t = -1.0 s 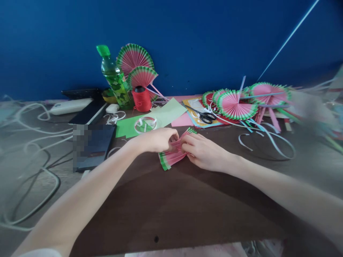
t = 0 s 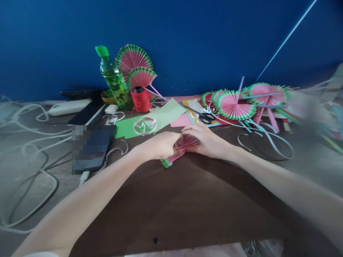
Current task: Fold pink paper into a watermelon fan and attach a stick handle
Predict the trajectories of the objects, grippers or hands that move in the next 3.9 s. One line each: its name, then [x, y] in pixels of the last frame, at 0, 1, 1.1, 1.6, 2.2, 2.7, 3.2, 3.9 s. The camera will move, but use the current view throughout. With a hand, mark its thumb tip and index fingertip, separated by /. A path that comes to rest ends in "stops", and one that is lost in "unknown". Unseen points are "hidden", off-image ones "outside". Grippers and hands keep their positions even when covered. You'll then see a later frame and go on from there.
pleated pink paper with green edges: [181, 146] [183, 148] [183, 148] [183, 148] [185, 148] [185, 149] [185, 144] [197, 155]
left hand: [184, 152]/[182, 150] [178, 148]/[181, 147] [178, 149]/[181, 147] [178, 149]/[179, 148] [178, 149]/[178, 148] [179, 150]/[179, 149] [176, 150]/[176, 143] [183, 162]/[188, 162]
right hand: [185, 150]/[181, 140] [189, 147]/[186, 146] [189, 148]/[187, 146] [189, 150]/[187, 146] [189, 148]/[189, 146] [193, 147]/[193, 147] [195, 144]/[196, 144] [207, 153]/[203, 153]

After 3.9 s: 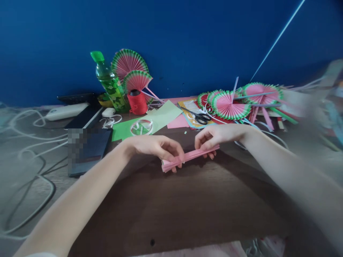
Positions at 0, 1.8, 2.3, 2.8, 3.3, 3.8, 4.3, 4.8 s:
pleated pink paper with green edges: [190, 156] [175, 137] [174, 141] stops
thin red thread: hidden hidden hidden hidden [118, 98] [113, 83] [139, 82] [154, 132]
left hand: [178, 163]/[184, 163] [125, 111]/[123, 107] [133, 117]/[132, 117] [126, 106]/[126, 106] [117, 94]/[117, 92] [108, 70]/[109, 68] [137, 40]/[139, 38] [170, 147]/[168, 151]
right hand: [202, 153]/[199, 154] [186, 139]/[182, 131] [183, 137]/[182, 134] [183, 132]/[181, 134] [168, 134]/[163, 137] [102, 145]/[94, 141] [151, 115]/[143, 117] [208, 104]/[203, 105]

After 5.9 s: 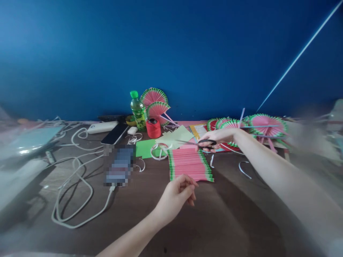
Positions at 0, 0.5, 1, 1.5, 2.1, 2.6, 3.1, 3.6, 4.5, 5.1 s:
black-handled scissors: [199, 143] [175, 148] [168, 146] [167, 145] [170, 143] [171, 143] [171, 143] [170, 143] [167, 138] [203, 127]
thin red thread: [178, 164] [177, 166] [176, 166] [177, 167] hidden hidden [160, 142] [159, 142] hidden hidden
left hand: [195, 187]/[196, 188] [195, 190]/[196, 190] [195, 191]/[198, 192] [195, 191]/[197, 192] [173, 193]/[174, 195] [155, 147]/[154, 135] [163, 142]/[160, 142] [162, 142]/[159, 144] [162, 150]/[164, 147] [155, 143]/[157, 139]
right hand: [199, 147]/[197, 152] [177, 149]/[175, 157] [168, 144]/[168, 152] [167, 144]/[167, 152] [170, 143]/[170, 150] [171, 143]/[170, 149] [172, 143]/[171, 149] [171, 142]/[170, 149] [170, 133]/[168, 142] [202, 131]/[201, 128]

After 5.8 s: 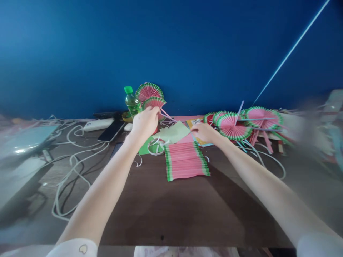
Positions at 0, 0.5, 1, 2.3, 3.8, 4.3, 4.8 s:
curled white paper strips: [156, 146] [159, 145] [158, 145] [145, 153] [96, 243] hidden hidden
thin red thread: hidden hidden hidden hidden hidden [161, 139] [173, 138]
left hand: [157, 118]/[160, 115] [159, 149]/[156, 143] [157, 145]/[155, 137] [139, 158]/[141, 156] unknown
right hand: [194, 133]/[191, 133] [165, 143]/[162, 142] [165, 143]/[163, 142] [150, 150]/[152, 149] [126, 254]/outside [166, 142]/[162, 142] [177, 138]/[177, 138]

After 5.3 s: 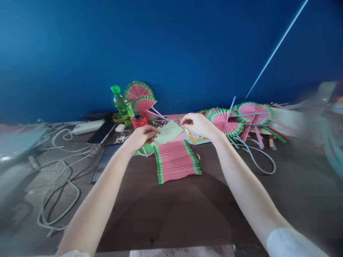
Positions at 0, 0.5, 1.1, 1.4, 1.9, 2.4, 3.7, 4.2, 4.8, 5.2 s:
pleated pink paper with green edges: [176, 161] [176, 161] [176, 161] [176, 161] [176, 161] [178, 162] [178, 158] [180, 162] [174, 156] [169, 160]
thin red thread: [170, 128] [194, 123] [174, 132] [172, 131] [171, 130] [187, 121] [189, 124] hidden hidden hidden
left hand: [157, 134]/[159, 134] [168, 132]/[173, 132] [172, 134]/[174, 135] [167, 132]/[170, 132] [166, 131]/[167, 130] [176, 165]/[173, 138] [185, 156]/[180, 142] [184, 167]/[181, 144] [174, 155]/[178, 148] [171, 156]/[174, 146]
right hand: [183, 126]/[181, 127] [221, 120]/[217, 121] [174, 133]/[173, 133] [174, 131]/[175, 137] [172, 132]/[175, 140] [188, 107]/[188, 115] [187, 115]/[189, 122] [185, 146]/[190, 148] [191, 131]/[196, 135] [189, 128]/[194, 133]

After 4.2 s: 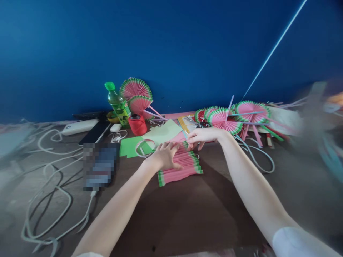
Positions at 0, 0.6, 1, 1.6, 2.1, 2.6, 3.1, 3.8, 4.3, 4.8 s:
pleated pink paper with green edges: [180, 163] [174, 157] [168, 162] [159, 163] [162, 156] [161, 143] [161, 136] [161, 140] [163, 141] [168, 140]
thin red thread: hidden hidden hidden hidden [194, 145] [189, 146] [188, 149] hidden hidden hidden
left hand: [184, 168]/[180, 144] [173, 156]/[178, 149] [171, 157]/[173, 146] [162, 153]/[164, 140] [168, 145]/[167, 138] [158, 126]/[161, 125] [151, 122]/[156, 120] [154, 126]/[153, 123] [162, 131]/[164, 125] [170, 138]/[174, 127]
right hand: [186, 146]/[190, 148] [191, 131]/[197, 135] [189, 128]/[194, 133] [203, 132]/[206, 136] [194, 134]/[195, 138] [190, 142]/[187, 139] [189, 142]/[185, 146] [171, 132]/[174, 132] [169, 135]/[170, 134] [168, 131]/[173, 129]

